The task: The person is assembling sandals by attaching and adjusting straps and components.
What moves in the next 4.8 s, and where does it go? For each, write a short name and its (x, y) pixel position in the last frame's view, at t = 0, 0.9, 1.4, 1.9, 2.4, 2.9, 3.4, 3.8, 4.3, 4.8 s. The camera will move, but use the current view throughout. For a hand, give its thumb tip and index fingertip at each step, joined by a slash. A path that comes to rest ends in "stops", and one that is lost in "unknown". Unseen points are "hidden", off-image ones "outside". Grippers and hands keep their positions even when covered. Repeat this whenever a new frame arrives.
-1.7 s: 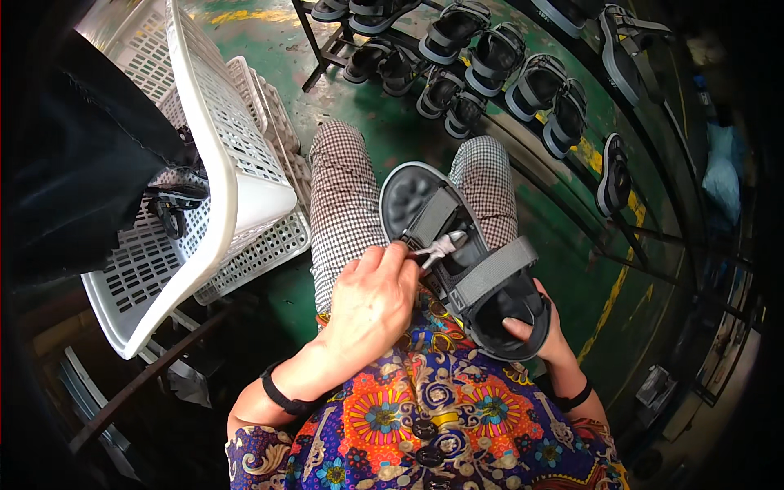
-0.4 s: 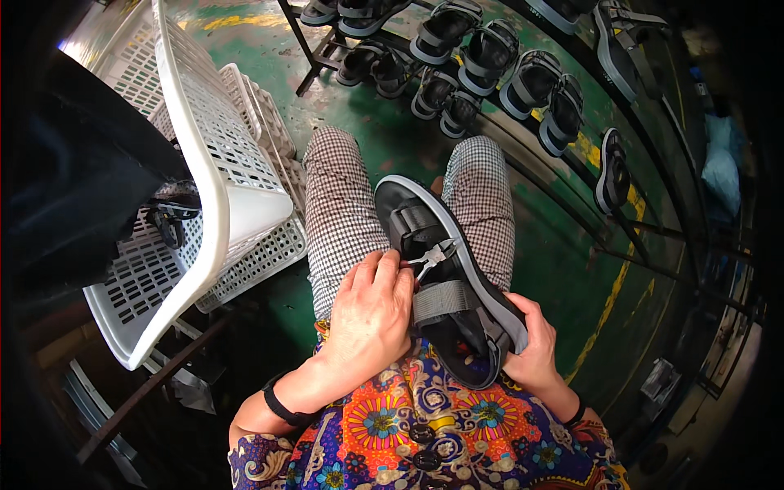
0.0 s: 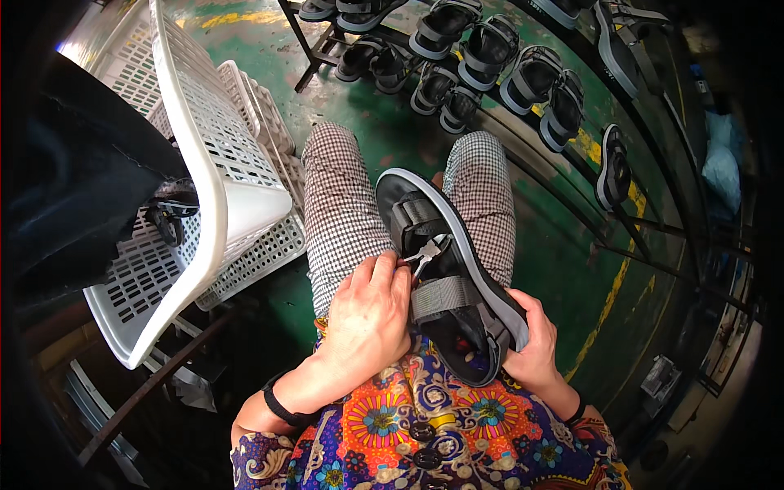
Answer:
grey-strapped black sandal: (451, 276) (453, 271) (457, 276) (486, 245) (564, 177) (564, 180) (624, 193) (601, 161) (590, 144) (592, 141)
small metal nippers: (424, 254) (430, 256) (442, 282) (355, 227) (355, 259) (364, 274) (272, 281) (223, 282) (137, 201) hidden
left hand: (399, 304)/(401, 269) (401, 294)/(399, 284) (414, 296)/(404, 289) (376, 263)/(373, 246) (345, 285)/(346, 269) (353, 302)/(361, 280) (274, 299)/(278, 287) (230, 302)/(232, 289) (141, 218)/(146, 219) (223, 193)/(224, 196)
right hand: (482, 336)/(510, 290) (479, 344)/(506, 296) (499, 335)/(499, 293) (521, 322)/(515, 277) (520, 255)/(507, 226) (513, 255)/(494, 238) (570, 242)/(559, 216) (587, 193)/(585, 193) (590, 177)/(583, 179) (585, 225)/(578, 222)

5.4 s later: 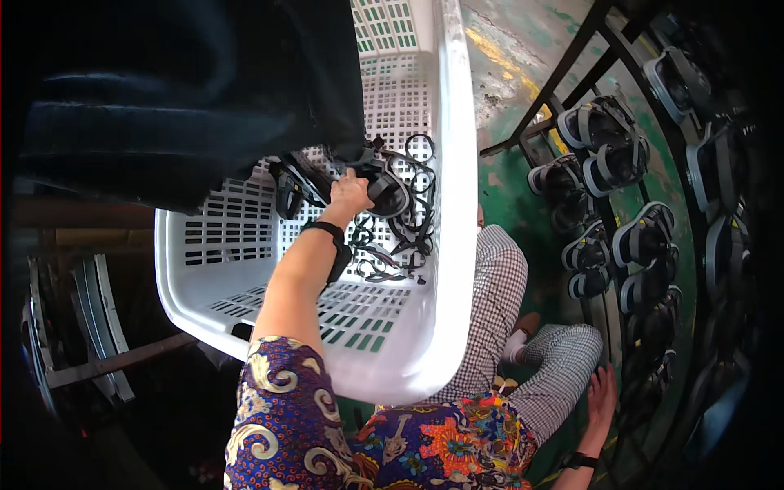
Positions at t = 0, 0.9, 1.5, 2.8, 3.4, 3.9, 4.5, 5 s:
grey-strapped black sandal: (374, 186) (685, 458) (584, 433) (578, 469) (563, 443) (610, 444) (615, 444) outside
right hand: (611, 376)/(608, 367) (560, 399)/(614, 381) (554, 430)/(573, 400) (563, 449)/(572, 422) (548, 435)/(569, 412) (569, 448)/(564, 430) (577, 439)/(572, 429) (614, 487)/(603, 480)

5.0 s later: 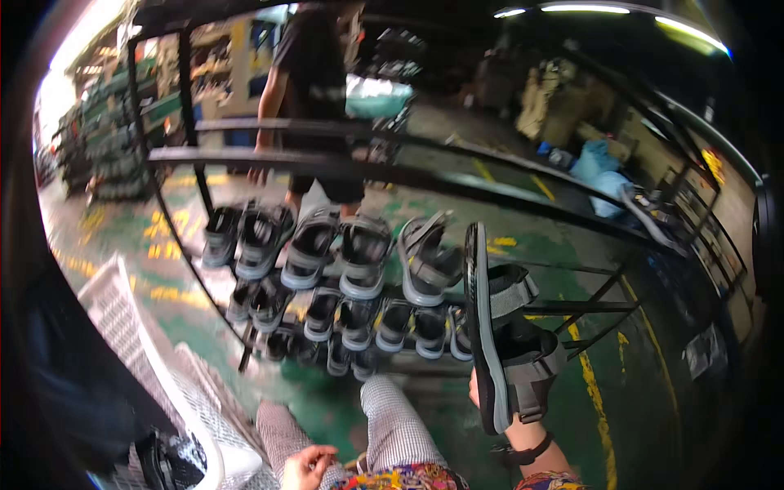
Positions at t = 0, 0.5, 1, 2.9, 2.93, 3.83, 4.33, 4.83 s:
grey-strapped black sandal: (505, 331) (652, 67) (685, 97) hidden hidden hidden hidden hidden
grey-strapped black sandal: (172, 463) (172, 463) (172, 463) (136, 426) (130, 425) (344, 427) (350, 449) (315, 446)
left hand: (330, 458)/(330, 449) (332, 434)/(337, 431) (265, 441)/(273, 434) (131, 431)/(135, 421) (127, 429)/(132, 419) (273, 436)/(268, 419) (294, 439)/(299, 432) (298, 452)/(308, 445)
right hand: (501, 382)/(485, 397) (682, 100)/(671, 96) (683, 109)/(689, 90) (367, 366)/(356, 362) (353, 380)/(343, 375) (377, 445)/(382, 415) (380, 449)/(373, 448) (378, 425)/(365, 410)

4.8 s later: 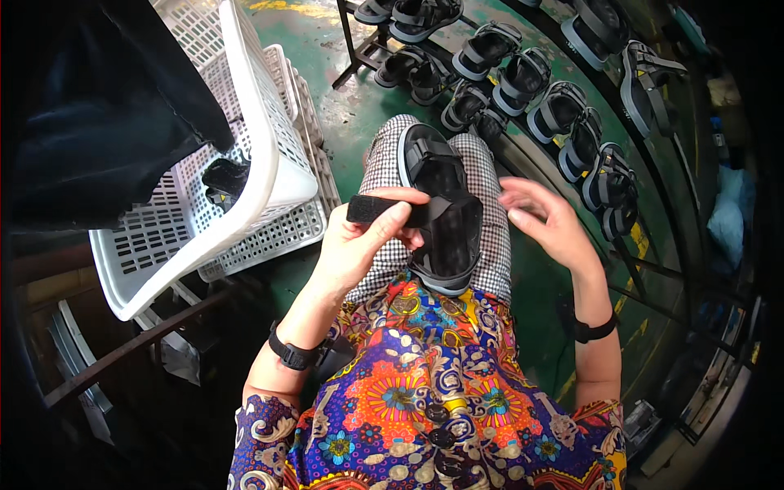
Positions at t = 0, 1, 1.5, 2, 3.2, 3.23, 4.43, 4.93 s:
grey-strapped black sandal: (441, 208) (451, 205) (454, 205) (454, 205) (435, 205) (436, 203) (594, 185) (659, 216)
left hand: (402, 206)/(418, 199) (450, 229)/(437, 206) (453, 230)/(442, 202) (452, 227)/(444, 200) (376, 219)/(385, 203) (391, 214)/(397, 200) (429, 241)/(442, 234) (419, 247)/(429, 243)
right hand: (510, 218)/(501, 188) (470, 193)/(483, 202) (475, 201)/(488, 200) (469, 206)/(480, 205) (454, 255)/(458, 225) (454, 254)/(460, 224) (552, 240)/(542, 213) (628, 249)/(614, 216)

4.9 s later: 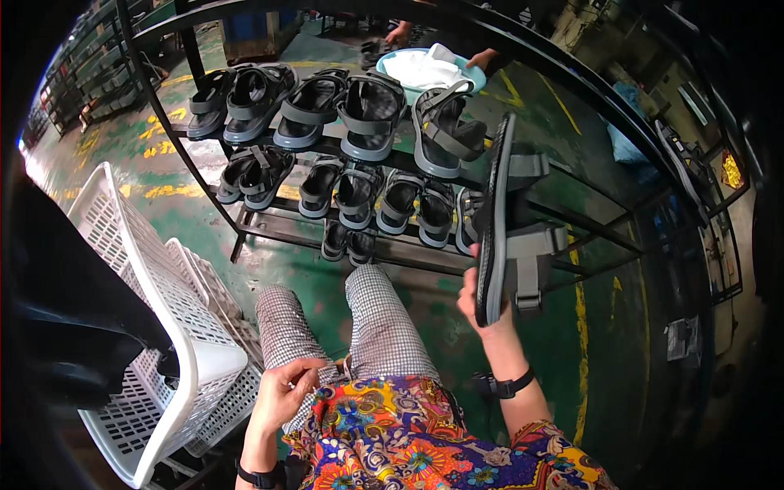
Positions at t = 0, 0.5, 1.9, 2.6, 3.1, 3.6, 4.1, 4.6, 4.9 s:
grey-strapped black sandal: (510, 223) (508, 146) stops
grey-strapped black sandal: hidden hidden (164, 338) (230, 337) (327, 290) (317, 316) (335, 317) (369, 271) (362, 278)
left hand: (313, 372)/(321, 366) (198, 388)/(201, 377) (141, 338)/(143, 328) (180, 348)/(180, 319) (323, 346)/(313, 323) (256, 317)/(254, 311) (305, 332)/(309, 321) (326, 351)/(334, 346) (332, 355)/(341, 350)
right hand: (503, 268)/(476, 252) (528, 171)/(524, 172) (444, 254)/(441, 248) (279, 388)/(262, 344) (367, 336)/(370, 303) (367, 343)/(364, 313) (369, 334)/(355, 322) (385, 318)/(353, 296) (388, 318)/(352, 310)

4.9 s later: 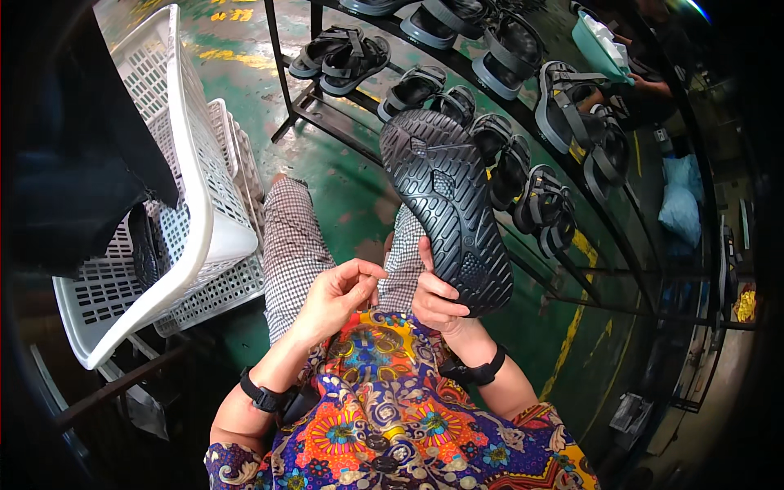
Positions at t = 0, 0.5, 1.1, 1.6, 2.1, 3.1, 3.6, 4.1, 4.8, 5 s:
grey-strapped black sandal: (447, 211) (455, 213) (702, 253) (724, 233) (727, 217) stops
grey-strapped black sandal: hidden hidden (738, 280) (738, 280) (738, 280) (719, 300) (629, 310) (626, 302) (714, 310) (722, 270)
left hand: (374, 280)/(384, 278) (373, 281)/(382, 279) (366, 272)/(371, 268) (386, 271)/(390, 270) (396, 263)/(399, 265) (398, 278)/(399, 274) (405, 282)/(411, 283) (389, 290)/(395, 291) (401, 286)/(403, 281) (410, 285)/(413, 282)
right hand: (450, 263)/(420, 240) (458, 263)/(425, 243) (672, 289)/(670, 266) (723, 252)/(714, 256) (724, 243)/(712, 237) (700, 325)/(699, 328) (594, 352)/(596, 347) (593, 343)/(592, 339) (693, 326)/(700, 339) (711, 288)/(723, 287)

